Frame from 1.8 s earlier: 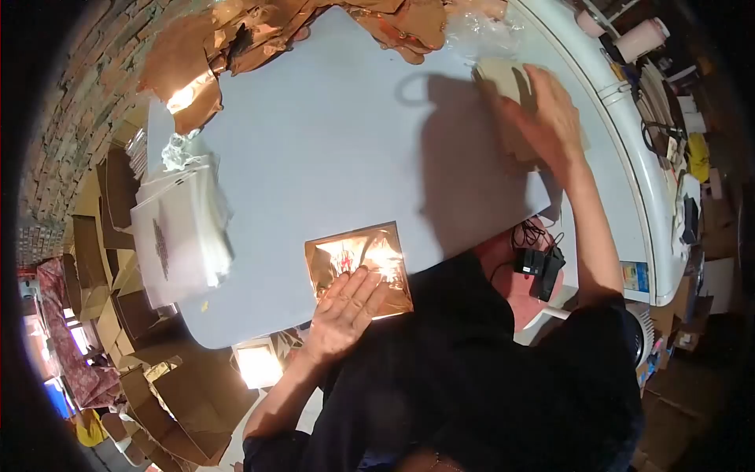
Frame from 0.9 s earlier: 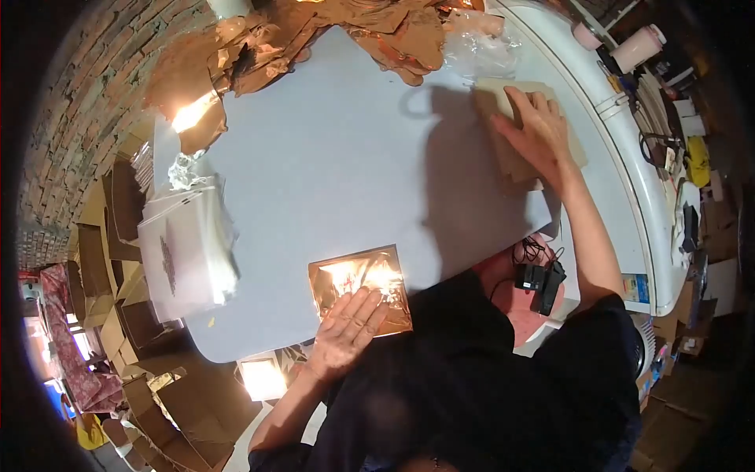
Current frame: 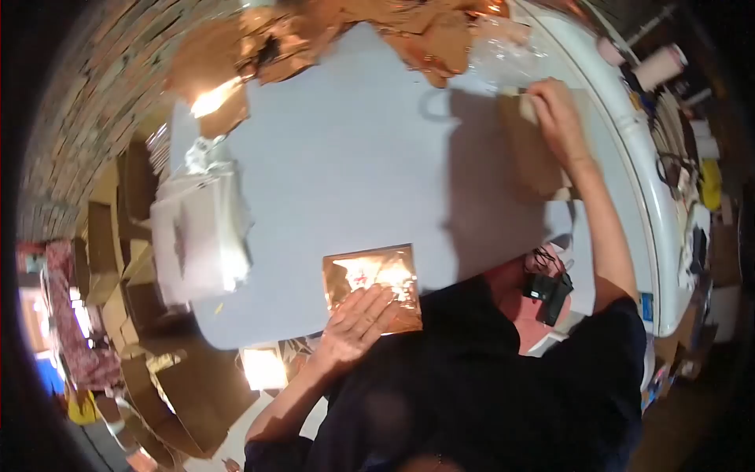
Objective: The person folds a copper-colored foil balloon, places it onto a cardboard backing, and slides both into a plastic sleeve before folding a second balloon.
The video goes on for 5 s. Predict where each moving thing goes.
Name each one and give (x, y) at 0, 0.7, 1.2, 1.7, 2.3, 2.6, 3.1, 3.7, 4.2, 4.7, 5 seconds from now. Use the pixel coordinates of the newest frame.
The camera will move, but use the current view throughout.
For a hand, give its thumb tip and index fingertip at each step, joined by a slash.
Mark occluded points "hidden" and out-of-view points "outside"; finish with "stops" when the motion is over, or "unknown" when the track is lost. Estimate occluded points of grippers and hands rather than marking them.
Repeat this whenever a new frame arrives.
tan cardboard backing: (545, 139) (351, 178) (346, 183) (346, 183) (346, 183) (346, 183) (346, 183) (346, 183) (346, 183) (363, 218) (362, 221)
coiled white string: hidden hidden hidden (218, 125) (241, 140) (265, 139) (269, 142) (336, 162) (348, 230) stops
coiled white string: hidden hidden hidden (199, 149) (232, 145) (210, 118) stops
right hand: (533, 97)/(532, 93) (288, 144)/(283, 143) (211, 161)/(215, 155) (211, 114)/(216, 117) (236, 141)/(238, 134) (211, 118)/(215, 112) (267, 134)/(264, 132) (336, 142)/(334, 140) (365, 150)/(353, 142) (364, 168)/(363, 150) (356, 169)/(358, 155)

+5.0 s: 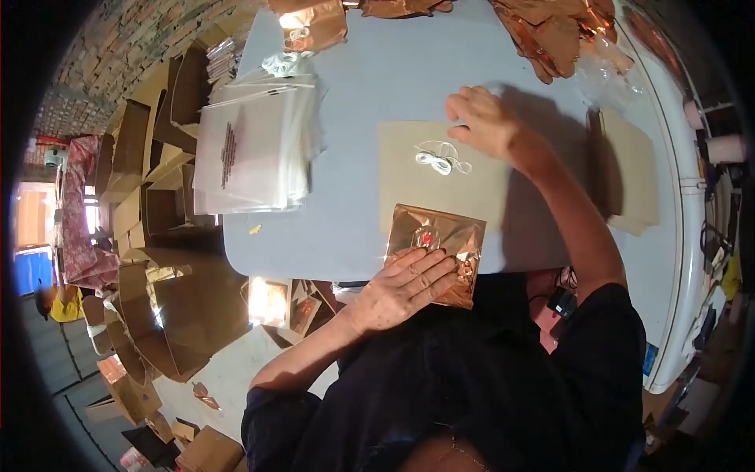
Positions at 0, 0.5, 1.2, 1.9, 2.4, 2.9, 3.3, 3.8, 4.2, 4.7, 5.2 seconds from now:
folded copper foil balloon: (435, 255) (435, 255) (435, 255) (435, 255) (435, 255) (435, 255) (435, 255) (435, 255) (434, 255) (435, 251) (441, 229)
tan cardboard backing: (444, 181) (438, 189) (438, 197) stops
right hand: (454, 128)/(461, 114) (453, 144)/(459, 130) (452, 147)/(454, 133) (449, 147)/(444, 140) (446, 153)/(449, 137) (656, 424)/(660, 421) (640, 469)/(658, 467) (621, 442)/(648, 462) (485, 279)/(476, 265) (469, 280)/(466, 272) (487, 231)/(487, 231)

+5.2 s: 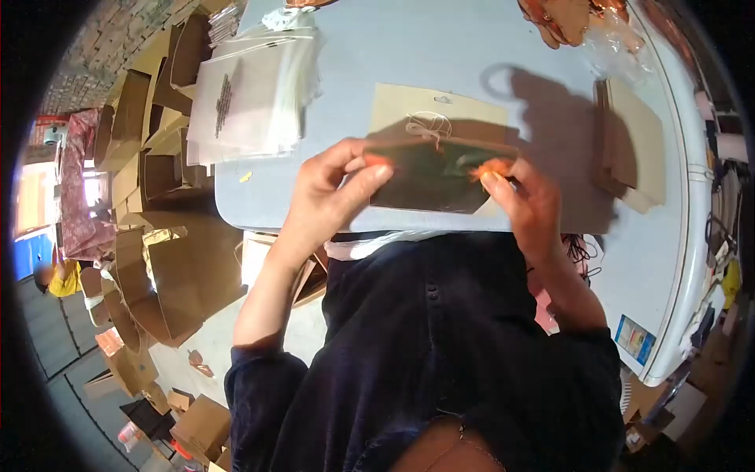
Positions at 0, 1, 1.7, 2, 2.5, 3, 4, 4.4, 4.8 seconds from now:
folded copper foil balloon: (436, 175) (437, 147) (433, 148) stops
left hand: (387, 167)/(387, 160) (433, 144)/(435, 109) (461, 178)/(460, 119) stops
right hand: (485, 178)/(485, 178) (473, 131)/(476, 145) (482, 126)/(484, 146) (493, 114)/(493, 119) (480, 117)/(486, 124) (477, 114)/(486, 133) (434, 168)/(457, 104) (432, 172)/(453, 106) (432, 175)/(449, 107)

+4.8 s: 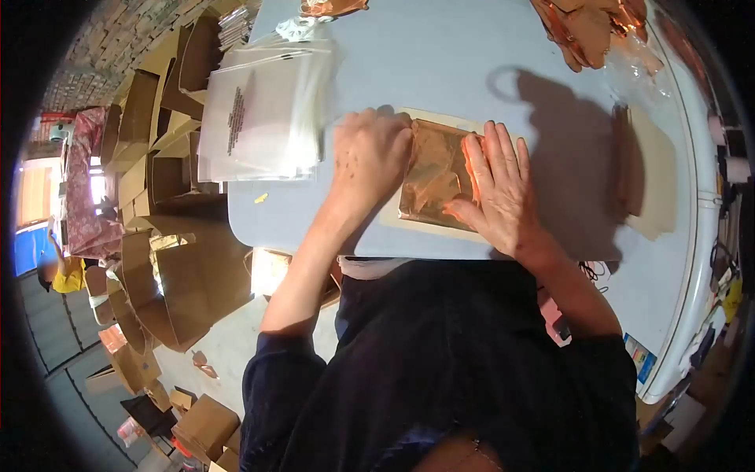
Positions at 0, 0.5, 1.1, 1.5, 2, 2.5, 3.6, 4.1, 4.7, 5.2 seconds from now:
folded copper foil balloon: (453, 176) (456, 177) (454, 180) (454, 180) (448, 181) (455, 184) (456, 205) (457, 204) (457, 207) (466, 233)
tan cardboard backing: (453, 175) (453, 175) (453, 175) (453, 175) (453, 175) (453, 175) (453, 175) (453, 175) (454, 202) (466, 227)
left hand: (406, 135)/(400, 127) (425, 117)/(405, 119) (432, 122)/(409, 126) (419, 134)/(415, 121) (459, 160)/(460, 119) (470, 185)/(465, 124) (465, 197)/(464, 149) (466, 198)/(469, 151) (463, 202)/(471, 156) (468, 229)/(469, 182)
right hand: (453, 205)/(475, 138) (451, 203)/(472, 138) (450, 204)/(467, 142) (451, 204)/(465, 142) (453, 205)/(463, 145) (454, 202)/(465, 144) (474, 289)/(487, 243) (461, 253)/(481, 187) (519, 246)/(535, 214) (476, 284)/(468, 268)

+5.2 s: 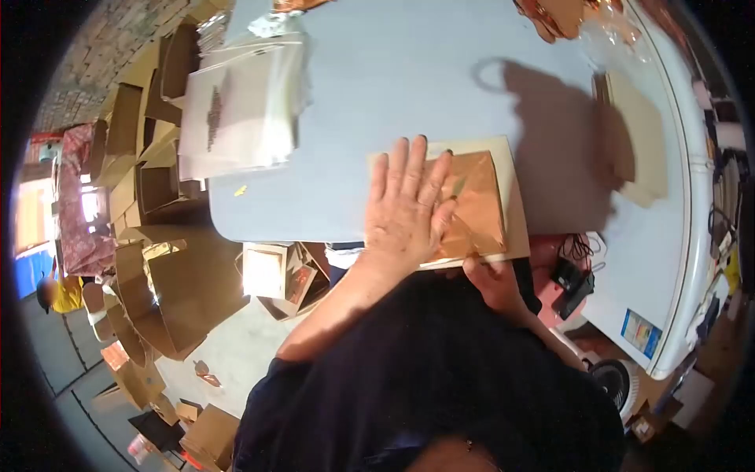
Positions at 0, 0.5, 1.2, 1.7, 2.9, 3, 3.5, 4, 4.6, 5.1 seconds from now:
folded copper foil balloon: (448, 208) (463, 200) (480, 166) (497, 173) (577, 179) (579, 180) (563, 179) (533, 175) (523, 163) (525, 148)
tan cardboard backing: (449, 205) (463, 196) (481, 161) (498, 166) (578, 173) (580, 173) (566, 174) (540, 171) (528, 158) (530, 144)
clear plastic sleeve with warning text: (229, 116) (229, 116) (226, 117) (306, 72) (387, 84) (399, 85) (401, 85) (403, 85) (405, 100) (403, 107)
left hand: (449, 203)/(446, 154) (405, 161)/(368, 101) (247, 102)/(241, 106) (292, 60)/(282, 69) (426, 105)/(418, 101) (435, 112)/(422, 99) (434, 125)/(433, 90) (436, 104)/(436, 98) (443, 144)/(447, 111) (440, 141)/(441, 110)
right hand: (464, 261)/(454, 245) (472, 236)/(462, 222) (492, 205)/(486, 192) (500, 225)/(504, 198) (564, 229)/(571, 210) (565, 228)/(572, 209) (563, 219)/(561, 196) (544, 206)/(524, 202) (526, 201)/(520, 189) (542, 169)/(521, 172)

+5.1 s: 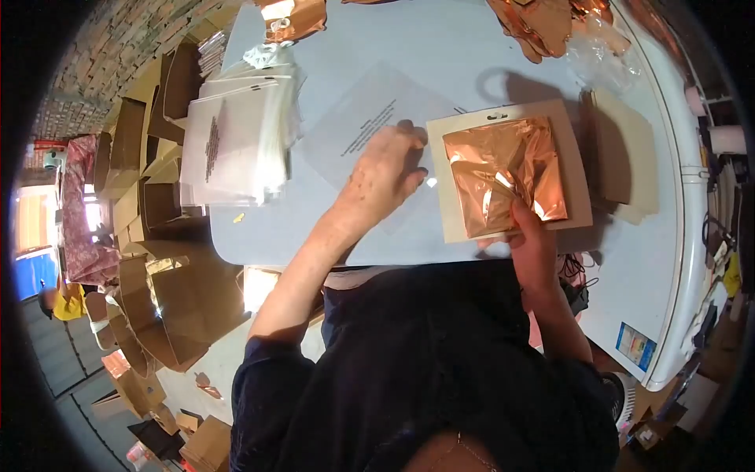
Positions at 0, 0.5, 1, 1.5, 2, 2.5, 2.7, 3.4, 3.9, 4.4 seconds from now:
folded copper foil balloon: (505, 176) (488, 192) (476, 217) (471, 218) (451, 209) (447, 198) (437, 214) (421, 283) (413, 285) (407, 288)
tan cardboard backing: (508, 172) (492, 189) (479, 211) (473, 212) (454, 202) (452, 193) (440, 210) (421, 276) (414, 278) (409, 280)
clear plastic sleeve with warning text: (385, 142) (385, 148) (388, 146) (391, 151) (391, 142) (423, 125) (416, 144) (417, 210) (409, 217) (408, 253)
left hand: (420, 174)/(420, 144) (414, 147)/(410, 141) (426, 153)/(424, 145) (427, 175)/(425, 169) (431, 174)/(425, 165) (391, 149)/(371, 133) (347, 196)/(341, 176) (361, 282)/(358, 250) (356, 284)/(357, 252) (355, 305)/(362, 290)
right hand: (521, 197)/(501, 199) (504, 218)/(490, 218) (497, 235)/(486, 236) (495, 236)/(484, 242) (468, 230)/(451, 228) (465, 218)/(438, 212) (455, 239)/(426, 242) (492, 277)/(480, 263) (480, 270)/(466, 263) (471, 294)/(466, 295)

